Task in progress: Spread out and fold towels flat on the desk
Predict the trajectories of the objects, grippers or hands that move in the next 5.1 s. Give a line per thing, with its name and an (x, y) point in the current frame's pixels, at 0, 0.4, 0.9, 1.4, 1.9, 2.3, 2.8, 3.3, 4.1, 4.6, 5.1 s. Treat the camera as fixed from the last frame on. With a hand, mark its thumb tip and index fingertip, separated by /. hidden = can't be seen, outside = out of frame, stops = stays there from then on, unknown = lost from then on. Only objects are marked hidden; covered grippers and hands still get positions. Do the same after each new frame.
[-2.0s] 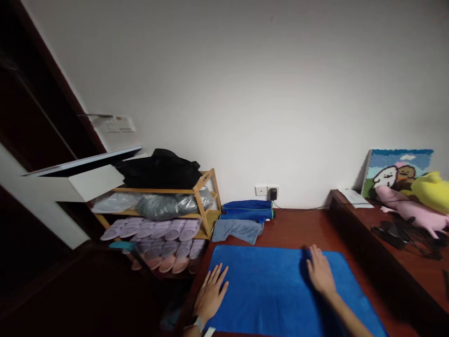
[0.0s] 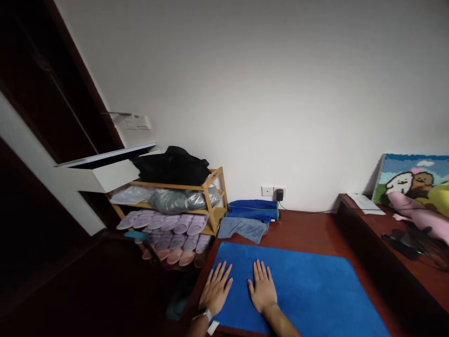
left hand: (231, 279)/(232, 264) (231, 276)/(233, 260) (239, 266)/(239, 251) unknown
right hand: (250, 279)/(254, 263) (248, 280)/(254, 264) (247, 274)/(253, 260) (276, 256)/(282, 246) (318, 258)/(326, 250) (325, 259)/(333, 252) (303, 264)/(306, 251) (333, 266)/(340, 256) (280, 283)/(283, 265) (356, 308)/(362, 294) (295, 269)/(297, 256)

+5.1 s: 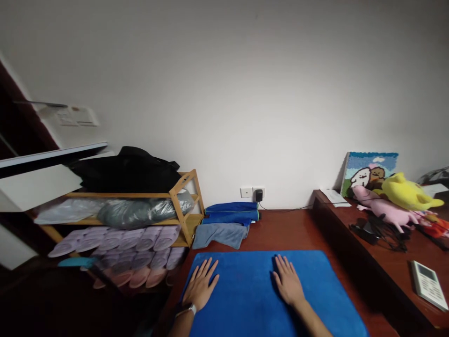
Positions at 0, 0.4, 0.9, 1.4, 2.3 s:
right hand: (275, 272)/(278, 258) (303, 263)/(308, 252) (316, 264)/(322, 253) (248, 278)/(252, 261) (318, 268)/(324, 258)

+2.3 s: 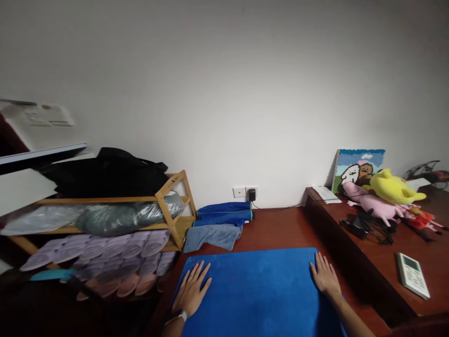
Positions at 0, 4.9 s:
bright blue towel with white tag: (257, 292) (201, 305)
right hand: (311, 265)/(317, 254) (187, 262)/(186, 264)

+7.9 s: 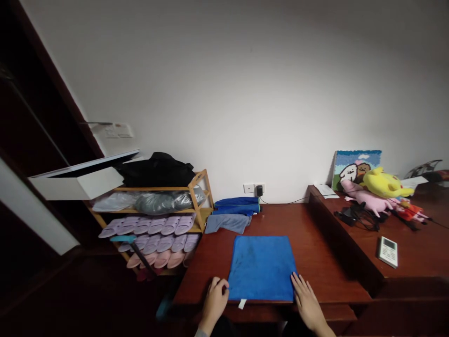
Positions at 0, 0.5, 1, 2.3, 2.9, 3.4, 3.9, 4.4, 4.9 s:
left hand: (227, 288)/(230, 288) (253, 285)/(253, 269) (259, 303)/(262, 280) (275, 309)/(280, 284) (264, 293)/(270, 280) (266, 293)/(270, 271) (274, 256)/(275, 245) (252, 244)/(249, 235) (246, 242)/(244, 232)
right hand: (294, 291)/(290, 275) (290, 289)/(289, 274) (293, 279)/(295, 275) (282, 270)/(281, 259) (282, 250)/(282, 242) (281, 246)/(283, 237) stops

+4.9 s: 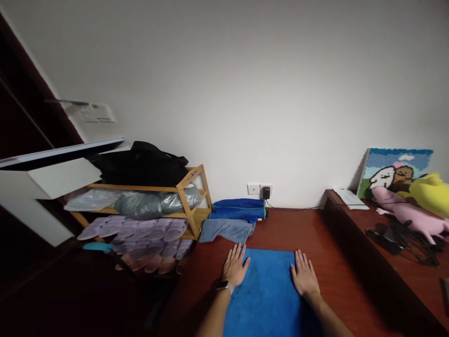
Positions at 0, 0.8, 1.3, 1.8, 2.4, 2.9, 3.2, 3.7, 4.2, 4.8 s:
left hand: (249, 258)/(246, 244) (288, 274)/(285, 257) (246, 264)/(241, 248) (248, 263)/(241, 248) stops
right hand: (292, 265)/(297, 253) (292, 266)/(297, 253) (292, 265)/(298, 253) (293, 265)/(298, 252) (293, 264)/(298, 252) (293, 265)/(298, 252) (293, 264)/(298, 252) (293, 265)/(298, 252) (292, 265)/(297, 252) (295, 278)/(299, 264)

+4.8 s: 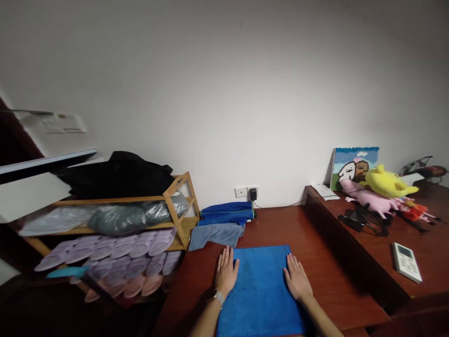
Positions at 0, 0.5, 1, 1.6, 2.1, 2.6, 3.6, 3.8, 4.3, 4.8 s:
left hand: (240, 259)/(235, 247) (271, 277)/(267, 261) (238, 286)/(230, 270) (263, 286)/(260, 266) (258, 294)/(252, 273) (241, 299)/(233, 279) (294, 312)/(289, 286) (260, 306)/(251, 285) (242, 310)/(231, 290) (241, 310)/(230, 290)
right hand: (284, 268)/(288, 256) (285, 269)/(288, 256) (286, 273)/(288, 260) (288, 283)/(290, 268) (289, 284)/(291, 268) (292, 290)/(294, 273) (294, 307)/(292, 287) (294, 304)/(296, 284) (294, 302)/(296, 283) (286, 283)/(290, 267)

